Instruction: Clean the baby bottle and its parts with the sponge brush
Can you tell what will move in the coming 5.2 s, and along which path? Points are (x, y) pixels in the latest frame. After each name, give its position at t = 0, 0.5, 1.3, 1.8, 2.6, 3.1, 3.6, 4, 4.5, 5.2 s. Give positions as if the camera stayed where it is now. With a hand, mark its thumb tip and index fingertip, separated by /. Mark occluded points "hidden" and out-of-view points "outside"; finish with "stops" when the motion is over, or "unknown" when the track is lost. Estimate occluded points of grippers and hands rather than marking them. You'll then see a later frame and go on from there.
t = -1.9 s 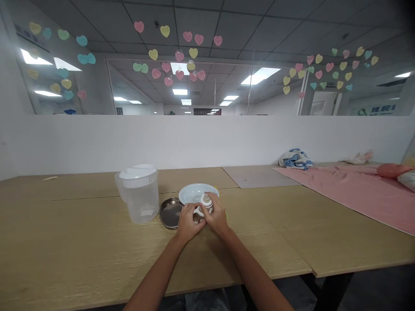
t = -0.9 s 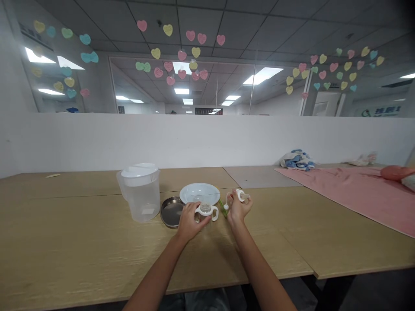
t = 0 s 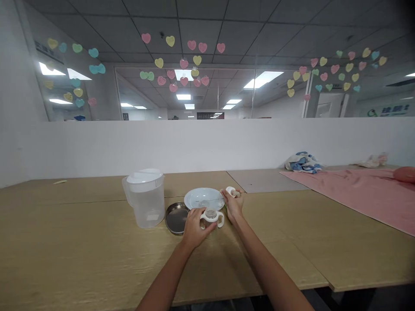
white bottle collar ring: (231, 192) (220, 193) (220, 196) (221, 196) (223, 196) (239, 190) (225, 195) (220, 197) (221, 198) (217, 200)
clear silicone nipple: (233, 193) (221, 193) (222, 192) (224, 193) (226, 192) (241, 187) (228, 190) hidden hidden hidden
right hand: (224, 190)/(236, 191) (215, 195)/(221, 190) (216, 195)/(218, 196) (217, 194)/(220, 196) (219, 193)/(223, 195) (234, 186)/(238, 189) (221, 192)/(224, 194) (216, 198)/(217, 192) (222, 202)/(218, 194) (214, 201)/(216, 191)

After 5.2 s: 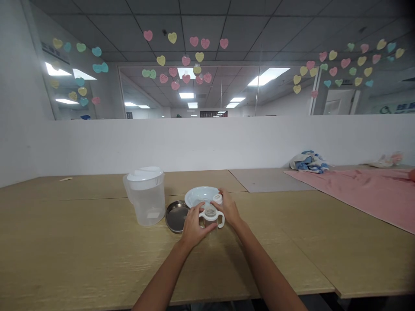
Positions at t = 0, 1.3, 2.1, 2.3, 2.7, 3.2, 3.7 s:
baby bottle with white handles: (211, 218) (205, 220) (203, 220) (201, 218) (201, 217) stops
translucent plastic pitcher: (148, 197) hidden (167, 190) (167, 190) (166, 190) (168, 187) (176, 192)
right hand: (214, 200)/(217, 189) (213, 205)/(217, 214) (209, 215)/(214, 219) (207, 215)/(212, 219) (211, 211)/(211, 216) stops

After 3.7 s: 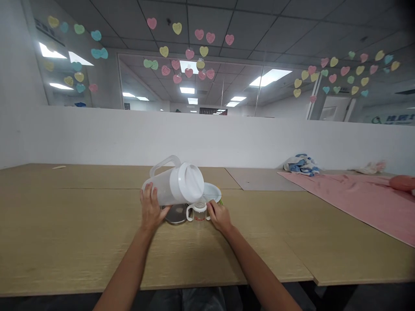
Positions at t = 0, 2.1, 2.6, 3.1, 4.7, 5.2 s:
translucent plastic pitcher: (174, 185) hidden hidden (144, 185) stops

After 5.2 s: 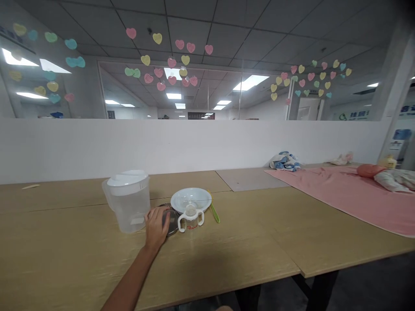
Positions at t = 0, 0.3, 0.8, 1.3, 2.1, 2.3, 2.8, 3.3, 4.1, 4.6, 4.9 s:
yellow sponge brush with green handle: (214, 211) (214, 211) (215, 208) (223, 191) (202, 197) (201, 198) (208, 190) (205, 191) (202, 197) (200, 197) (207, 190)
bottle straw with white weight: hidden hidden hidden (196, 194) (196, 182) (195, 183) (176, 196) (170, 220) (173, 222) stops
clear bottle cap: hidden hidden hidden hidden hidden hidden hidden hidden (186, 184) (181, 180) (165, 200)
left hand: (169, 215)/(171, 212) (169, 215)/(171, 212) (195, 199)/(199, 198) (192, 193)/(194, 195) (194, 177)/(194, 177) (194, 178)/(191, 179) (177, 186)/(174, 186) (177, 201)/(172, 202) (189, 186)/(188, 180) (181, 181)/(180, 173) (166, 200)/(169, 190)

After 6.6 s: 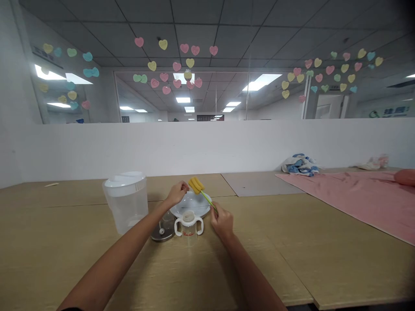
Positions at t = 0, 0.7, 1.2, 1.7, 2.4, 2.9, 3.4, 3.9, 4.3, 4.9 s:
baby bottle with white handles: (189, 225) (189, 225) (189, 225) (189, 225) (189, 225) (189, 225) (189, 225) (189, 224) (189, 229) (165, 197)
yellow sponge brush with green handle: (204, 194) (204, 193) (202, 193) (203, 194) (202, 197) (196, 200) (203, 194) (204, 194) (202, 199) (195, 203)
white bottle collar ring: hidden hidden hidden hidden (188, 198) (174, 187) (166, 217) (166, 220) stops
clear silicone nipple: (189, 187) (166, 199) (167, 217) (168, 224) (168, 224) (168, 224) hidden hidden hidden hidden
left hand: (188, 188)/(189, 190) (165, 195)/(164, 196) (168, 219)/(167, 220) (189, 209)/(189, 210) (188, 203)/(188, 193) (176, 186)/(175, 186) (167, 219)/(167, 211) (187, 225)/(185, 211) (196, 235)/(188, 223) (175, 203)/(174, 188)
right hand: (213, 207)/(211, 204) (214, 206)/(211, 203) (213, 207)/(211, 204) (214, 207)/(211, 204) (212, 209)/(208, 206) (210, 211)/(206, 208) (214, 208)/(211, 204) (214, 207)/(211, 204) (214, 209)/(215, 218) (210, 209)/(213, 218)

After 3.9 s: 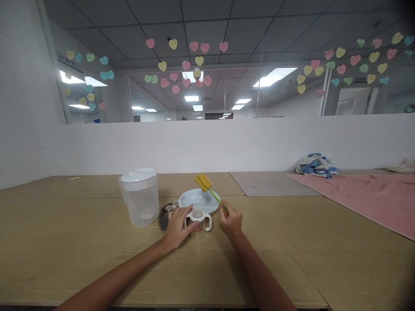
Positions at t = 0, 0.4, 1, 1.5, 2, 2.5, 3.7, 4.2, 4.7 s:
baby bottle with white handles: (198, 221) (198, 225) (174, 194) (187, 197) (178, 185) (203, 216) (206, 223) stops
yellow sponge brush with green handle: (212, 193) (210, 198) (204, 201) (205, 206) (212, 198) (225, 203) (222, 201) stops
left hand: (196, 222)/(194, 208) (204, 231)/(196, 220) (184, 200)/(183, 186) (194, 200)/(201, 195) (187, 187)/(189, 187) (208, 212)/(203, 205) (173, 211)/(172, 217) unknown
right hand: (222, 206)/(219, 203) (223, 208)/(224, 216) (218, 207)/(222, 216) (213, 210)/(217, 216) (223, 205)/(224, 211) (225, 211)/(226, 218) (219, 206)/(216, 204) (216, 204)/(213, 205) (209, 210)/(209, 214)

